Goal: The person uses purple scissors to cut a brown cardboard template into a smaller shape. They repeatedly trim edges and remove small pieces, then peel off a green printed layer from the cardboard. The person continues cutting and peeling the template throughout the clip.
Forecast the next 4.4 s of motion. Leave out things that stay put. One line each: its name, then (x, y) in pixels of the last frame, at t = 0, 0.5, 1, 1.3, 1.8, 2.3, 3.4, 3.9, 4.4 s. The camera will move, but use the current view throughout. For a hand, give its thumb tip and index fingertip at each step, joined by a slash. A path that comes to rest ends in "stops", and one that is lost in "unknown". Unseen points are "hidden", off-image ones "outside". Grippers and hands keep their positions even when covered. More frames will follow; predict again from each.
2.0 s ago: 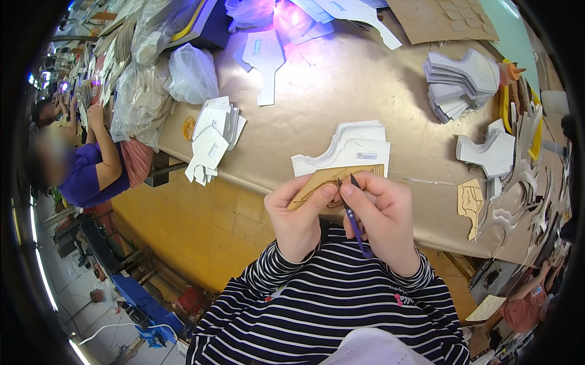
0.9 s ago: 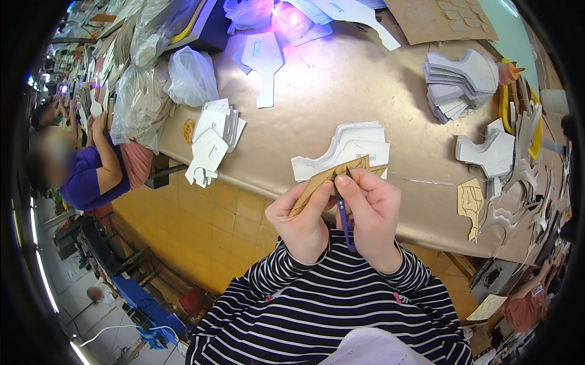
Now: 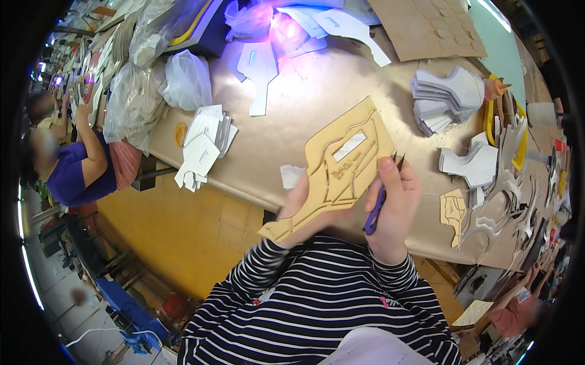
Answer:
brown cardboard template: (336, 173) (318, 156) (305, 149) (305, 155) (302, 161) (290, 152) (283, 177) (278, 175) (277, 176)
purple scissors: (381, 195) (355, 208) (346, 213) (346, 215) (348, 213) (358, 216) (347, 216) (349, 211) (341, 216)
left hand: (351, 204)/(331, 148) (329, 172)/(318, 139) (319, 174)/(324, 164) (318, 178)/(323, 167) (314, 177)/(320, 168) (302, 174)/(303, 154) (322, 191)/(315, 174) (319, 186)/(314, 170) (322, 191)/(319, 176)
right hand: (379, 159)/(370, 168) (349, 173)/(340, 176) (339, 189)/(330, 190) (337, 190)/(327, 191) (341, 185)/(331, 187) (349, 187)/(339, 194) (335, 191)/(325, 194) (342, 183)/(333, 189) (335, 192)/(351, 145)

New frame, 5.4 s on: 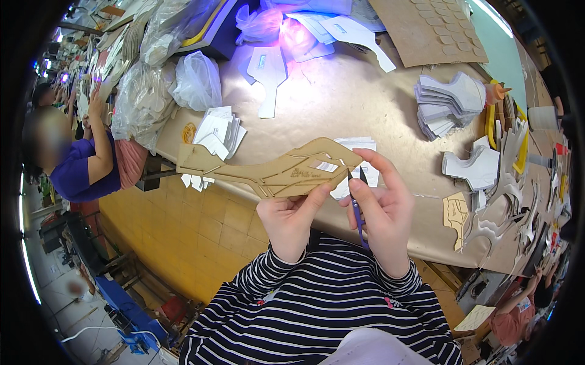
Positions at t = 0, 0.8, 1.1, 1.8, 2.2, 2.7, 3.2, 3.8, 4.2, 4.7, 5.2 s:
brown cardboard template: (285, 172) (308, 138) (315, 141) (334, 132) (340, 138) (349, 152) (347, 149) (344, 141) (342, 139) (338, 140) (331, 141)
purple scissors: (356, 208) (398, 196) (398, 190) (421, 144) stops
thin clear plastic stick: (424, 195) hidden hidden (408, 195) (401, 190) (388, 185) (394, 184) (403, 213) (419, 168) (419, 190) (438, 180)
left hand: (323, 185)/(317, 174) (321, 171)/(323, 154) (325, 173)/(329, 158) (342, 163)/(344, 150) (357, 176)/(355, 162) (356, 179)/(355, 164) (356, 184)/(356, 171) (354, 180)/(351, 169) (353, 177)/(351, 166) (351, 182)/(348, 169) (341, 177)/(340, 165)
right hand: (353, 183)/(353, 152) (396, 163)/(381, 154) (396, 162)/(380, 156) (413, 199)/(415, 189) (397, 195)/(400, 188) (387, 193)/(390, 189) (395, 191)/(396, 186) (380, 197)/(375, 188) (403, 175)/(387, 168) (383, 187)/(388, 180) (407, 180)/(407, 174)

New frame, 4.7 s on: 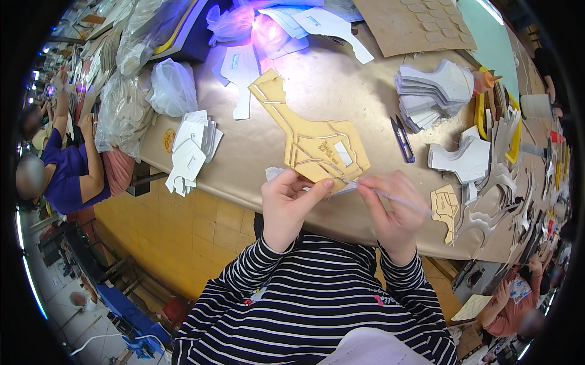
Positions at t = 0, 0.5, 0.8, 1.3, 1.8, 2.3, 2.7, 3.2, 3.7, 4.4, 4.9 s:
brown cardboard template: (313, 140) (305, 141) (290, 137) (284, 148) (289, 152) (287, 171) (289, 184) (296, 179) (283, 178) (283, 184) (279, 154)
purple scissors: (403, 140) (403, 140) (403, 140) (396, 141) (345, 214) (343, 215) (340, 217) (337, 210) (339, 213) (327, 213) (351, 209)
thin clear plastic stick: (391, 196) (412, 187) (387, 189) (368, 170) stops
left hand: (328, 183)/(324, 169) (317, 178)/(315, 165) (308, 177)/(304, 161) (310, 180)/(303, 161) (318, 179)/(318, 165) (322, 188)/(315, 168) (323, 186)/(312, 169) (322, 183)/(311, 166) (320, 182)/(309, 163) (312, 178)/(303, 169) (310, 181)/(309, 165)
right hand: (361, 187)/(365, 180) (386, 179)/(386, 172) (402, 163)/(394, 154) (397, 145)/(401, 130) (345, 196)/(340, 191) (335, 192)/(329, 192) (334, 190)/(329, 192) (337, 184)/(334, 181) (330, 185)/(324, 186) (325, 183)/(317, 174) (364, 170)/(351, 168)

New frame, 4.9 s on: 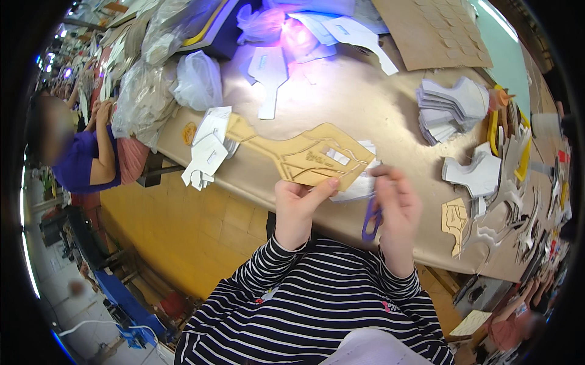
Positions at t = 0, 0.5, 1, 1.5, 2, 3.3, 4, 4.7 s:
brown cardboard template: (303, 155) (353, 187) (329, 228) (289, 217) (278, 210) (269, 232) (268, 209) (285, 150)
purple scissors: (373, 212) (375, 206) (411, 200) (386, 198) (362, 229) (343, 242) (345, 231) (368, 194)
left hand: (333, 183)/(331, 168) (357, 215)/(358, 198) (346, 203)/(347, 194) (355, 220)/(357, 186) (340, 192)/(343, 187) (325, 206)/(320, 198) (323, 189)/(320, 178) (360, 192)/(358, 185)
right hand: (385, 176)/(372, 174) (370, 195)/(367, 195) (408, 182)/(404, 171) (366, 186)/(368, 180) (357, 207)/(344, 210) (337, 211)/(328, 224) (341, 206)/(341, 184) (372, 181)/(371, 176)

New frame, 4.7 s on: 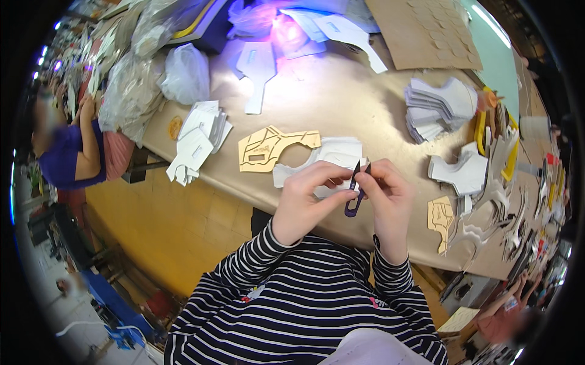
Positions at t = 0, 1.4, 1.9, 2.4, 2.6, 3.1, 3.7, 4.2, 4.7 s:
brown cardboard template: (271, 149) (271, 149) (271, 149) (271, 149) (271, 149) (255, 149) (303, 184) (318, 193) (326, 187)
purple scissors: (355, 190) (327, 165) (341, 170) (362, 185) (356, 226) (369, 210) (369, 218) (360, 209) (375, 215)
left hand: (346, 188)/(344, 181) (325, 187)/(326, 179) (333, 191)/(336, 181) (305, 193)/(315, 182) (319, 220)/(331, 210) (304, 146)/(308, 123) (313, 183)/(317, 169) (333, 193)/(338, 179) (327, 193)/(334, 170)
right hand: (358, 177)/(358, 172) (345, 193)/(352, 193) (345, 201)/(355, 204) (405, 198)/(406, 182) (366, 218)/(357, 196) (366, 205)/(347, 197) (353, 203)/(341, 207) (349, 199)/(348, 173) (344, 197)/(348, 161)

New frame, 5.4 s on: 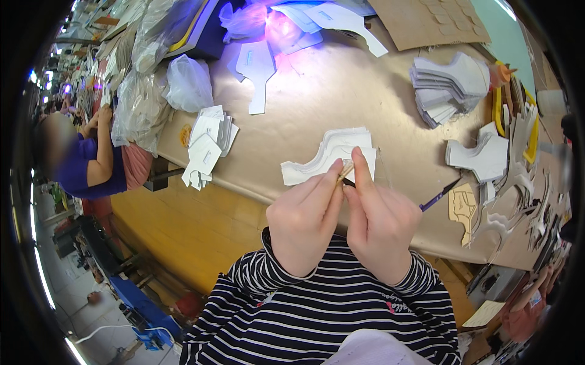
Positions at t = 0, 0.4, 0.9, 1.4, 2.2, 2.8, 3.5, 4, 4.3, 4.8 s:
brown cardboard template: (344, 173) (361, 176) (358, 188) (354, 189) (353, 187) (355, 190) (357, 184) (356, 180) (356, 182) (354, 185)
purple scissors: (428, 204) (427, 202) (431, 197) (427, 192) (424, 193) (424, 196) (428, 190) (426, 198) (430, 205) (428, 198)
left hand: (336, 187)/(338, 161) (349, 200)/(347, 163) (346, 211)/(351, 177) (346, 209)/(347, 172) (345, 210)/(345, 174) (349, 215)/(347, 178) (351, 210)/(349, 173) (353, 207)/(350, 167) (352, 208)/(349, 166) (341, 208)/(345, 176)
right hand: (355, 189)/(356, 149) (362, 194)/(374, 155) (375, 193)/(376, 156) (373, 200)/(376, 162) (371, 201)/(375, 159) (371, 204)/(377, 161) (373, 202)/(379, 159) (375, 196)/(384, 161) (372, 195)/(384, 160) (368, 197)/(373, 163)

